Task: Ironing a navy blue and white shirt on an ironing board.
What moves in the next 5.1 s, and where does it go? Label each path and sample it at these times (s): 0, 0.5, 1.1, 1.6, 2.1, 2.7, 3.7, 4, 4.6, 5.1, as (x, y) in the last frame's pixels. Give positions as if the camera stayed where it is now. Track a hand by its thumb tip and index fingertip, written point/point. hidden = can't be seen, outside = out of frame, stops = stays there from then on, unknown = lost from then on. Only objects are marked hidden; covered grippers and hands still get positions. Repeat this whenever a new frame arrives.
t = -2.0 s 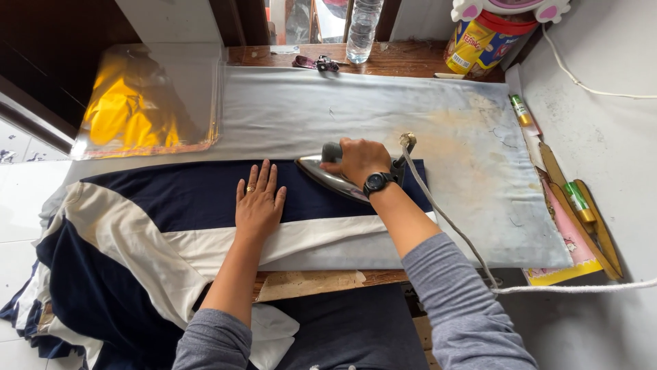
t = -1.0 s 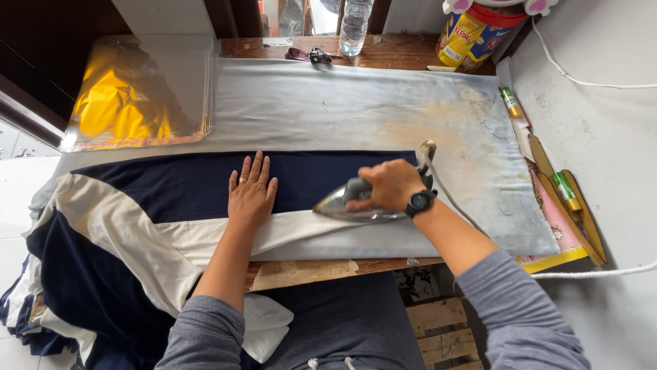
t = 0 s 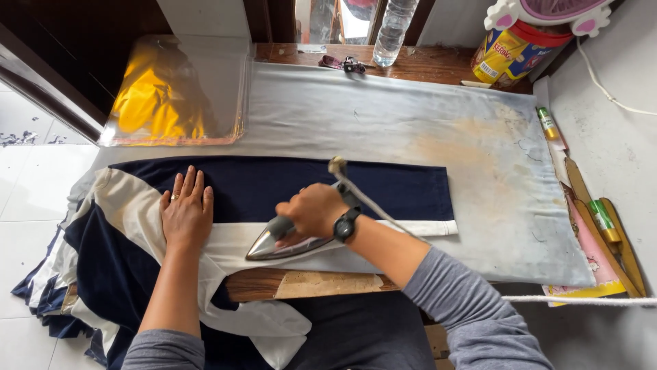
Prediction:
grey and chrome electric iron: (293, 236) (305, 180) (458, 193) (470, 190) (475, 197) (447, 199) (395, 196) (442, 194) (402, 204) (374, 208)
left hand: (209, 189)/(200, 174) (193, 187)/(187, 174) (306, 184)/(297, 161) (346, 194)/(337, 169) (346, 192)/(337, 169) unknown
right hand: (280, 247)/(292, 216) (289, 164)/(314, 157) (443, 161)/(474, 169) (457, 160)/(486, 171) (460, 167)/(489, 176) (428, 169)/(453, 177) (379, 168)/(405, 173) (431, 165)/(457, 171) (383, 182)/(412, 183) (350, 191)/(381, 189)

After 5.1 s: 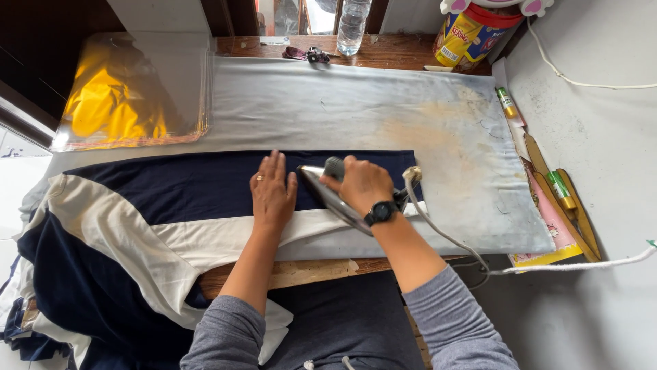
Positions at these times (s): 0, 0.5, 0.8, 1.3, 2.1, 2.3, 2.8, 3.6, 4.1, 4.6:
grey and chrome electric iron: (340, 194) (306, 173) (267, 197) (199, 186) (301, 202) (381, 179) (450, 176) (472, 159) stops
navy and white long-sleeve shirt: (158, 247) (158, 247) (158, 247) (158, 247) (158, 247) (158, 247) (158, 247) (166, 257) (271, 327) (248, 286)
left hand: (292, 176)/(282, 156) (229, 182)/(212, 174) (148, 197)/(123, 189) (130, 207)/(104, 198) (147, 198)/(124, 188) (212, 187)/(192, 166) (282, 189)/(264, 167) (70, 269)/(5, 272) (144, 270)/(94, 248) (151, 259)/(144, 247)
right hand: (318, 180)/(349, 176) (284, 158)/(314, 154) (244, 197)/(273, 181) (174, 188)/(200, 170) (276, 199)/(307, 188) (361, 157)/(392, 157) (435, 150)/(464, 156) (345, 133)/(347, 135) outside (364, 340)/(363, 329)

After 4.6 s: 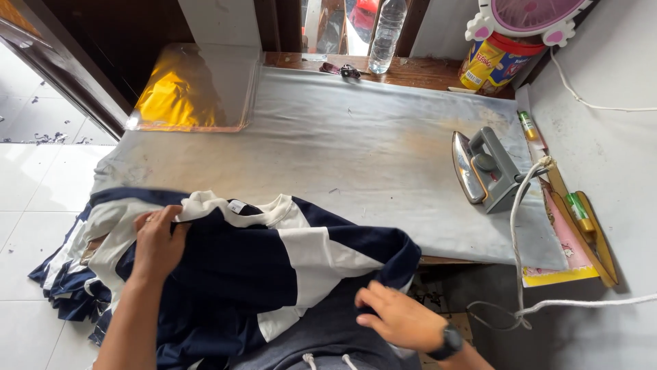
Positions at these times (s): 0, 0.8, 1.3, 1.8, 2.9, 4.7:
navy and white long-sleeve shirt: (262, 272) (344, 294) (353, 287) (353, 256) (340, 275) (345, 269)
left hand: (185, 224)/(181, 213) (240, 281)/(246, 271) (126, 239)/(134, 226) (159, 184)/(137, 191) (146, 200)/(140, 195) (52, 154)/(58, 160)
right hand: (359, 320)/(360, 310) (488, 282)/(482, 263) (540, 292)/(548, 249) (445, 233)/(454, 227) (481, 231)/(491, 234) (529, 198)/(539, 193)

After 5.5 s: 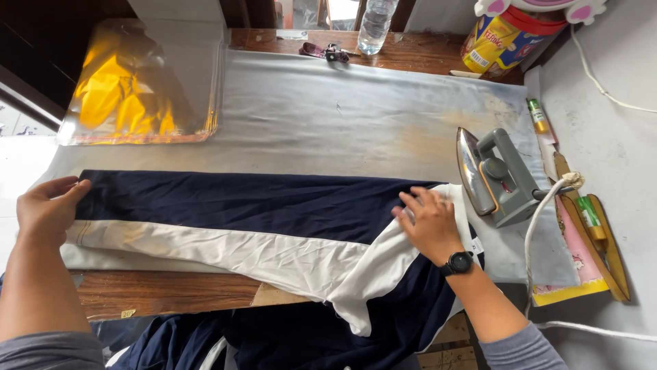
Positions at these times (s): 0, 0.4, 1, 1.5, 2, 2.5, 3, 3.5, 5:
grey and chrome electric iron: (497, 176) (486, 172) (314, 221) (296, 220) (386, 192) (305, 216) (217, 212) (169, 191) (391, 205)
navy and white long-sleeve shirt: (344, 262) (334, 264) (328, 263) (328, 266) (330, 262) (329, 266) (328, 267) (339, 262) (336, 260)
left hand: (89, 181)/(78, 182) (85, 217)/(67, 224) (79, 226)/(60, 231) (72, 225)/(62, 233) (67, 231)/(57, 231) (73, 234)/(53, 230) (67, 240)/(50, 238) (65, 242)/(51, 240) (64, 241)/(55, 234)
right hand: (403, 209)/(406, 191) (488, 146)/(514, 148) (296, 225)/(323, 200) (278, 222)/(307, 199) (367, 189)/(399, 171) (285, 219)/(316, 196) (200, 206)/(223, 189) (143, 197)/(167, 175) (368, 188)/(403, 182)

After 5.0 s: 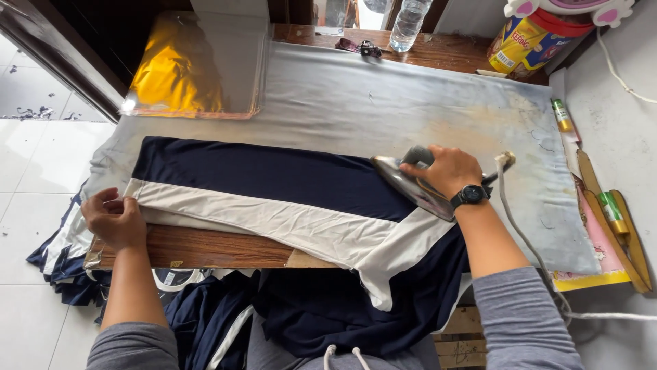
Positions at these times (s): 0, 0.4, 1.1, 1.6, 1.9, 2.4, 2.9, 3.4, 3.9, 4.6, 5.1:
grey and chrome electric iron: (421, 182) (348, 169) (228, 158) (210, 155) (253, 176) (416, 180) (319, 210) (201, 181) (197, 182) (256, 204) (352, 229)
navy and white long-sleeve shirt: (359, 242) (356, 245) (345, 235) (349, 231) (354, 239) (357, 245) (353, 245) (343, 237) (344, 235) (350, 247) (357, 250)
left hand: (122, 199)/(116, 192) (130, 191)/(113, 189) (128, 194)/(114, 189) (128, 193)/(115, 189) (129, 193)/(118, 189) (127, 195)/(116, 192) (125, 193)/(110, 193) (126, 192)/(111, 194) (121, 193)/(110, 192) (128, 194)/(115, 190) (205, 175)/(197, 157)
right hand: (399, 167)/(431, 165) (329, 170)/(357, 155) (204, 162)/(226, 142) (185, 156)/(211, 141) (227, 175)/(254, 159) (389, 176)/(419, 161) (303, 220)/(318, 193) (178, 192)/(200, 167) (174, 194)/(195, 168) (232, 208)/(256, 186) (335, 240)/(353, 211)

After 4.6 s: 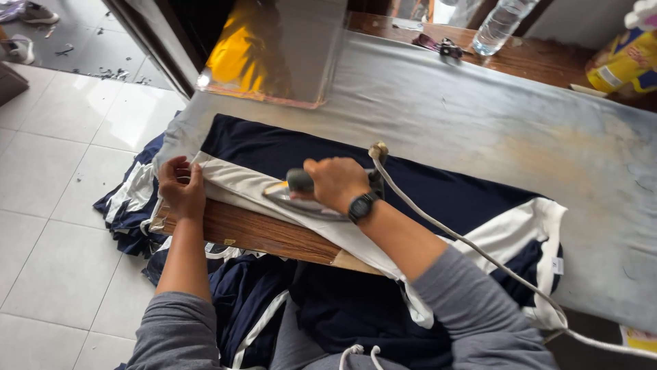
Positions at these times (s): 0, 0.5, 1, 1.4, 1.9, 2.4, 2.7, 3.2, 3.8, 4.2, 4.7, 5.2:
grey and chrome electric iron: (315, 195) (408, 237) (466, 204) (403, 176) (309, 160) (275, 124) (264, 120) (260, 164) (282, 191) (368, 220) (460, 181) (422, 171)
navy and white long-sleeve shirt: (402, 255) (409, 258) (409, 258) (409, 258) (400, 248) (401, 229) (404, 226) (396, 236) (398, 251) stops
left hand: (195, 164)/(184, 159) (266, 157)/(263, 139) (263, 148)/(247, 130) (238, 138)/(230, 122) (224, 124)/(219, 120) (213, 114)/(208, 114) (207, 143)/(194, 146) (195, 164)/(181, 152) (188, 162)/(184, 145) (282, 157)/(275, 136) (287, 164)/(276, 138) (286, 163)/(275, 137)
right hand: (293, 196)/(317, 177) (389, 245)/(412, 218) (442, 203)/(472, 187) (382, 179)/(405, 163) (287, 158)/(311, 143) (251, 123)/(275, 108) (240, 122)/(264, 106) (241, 166)/(257, 147) (261, 189)/(280, 174) (349, 225)/(368, 200) (434, 172)/(466, 161) (401, 168)/(430, 157)

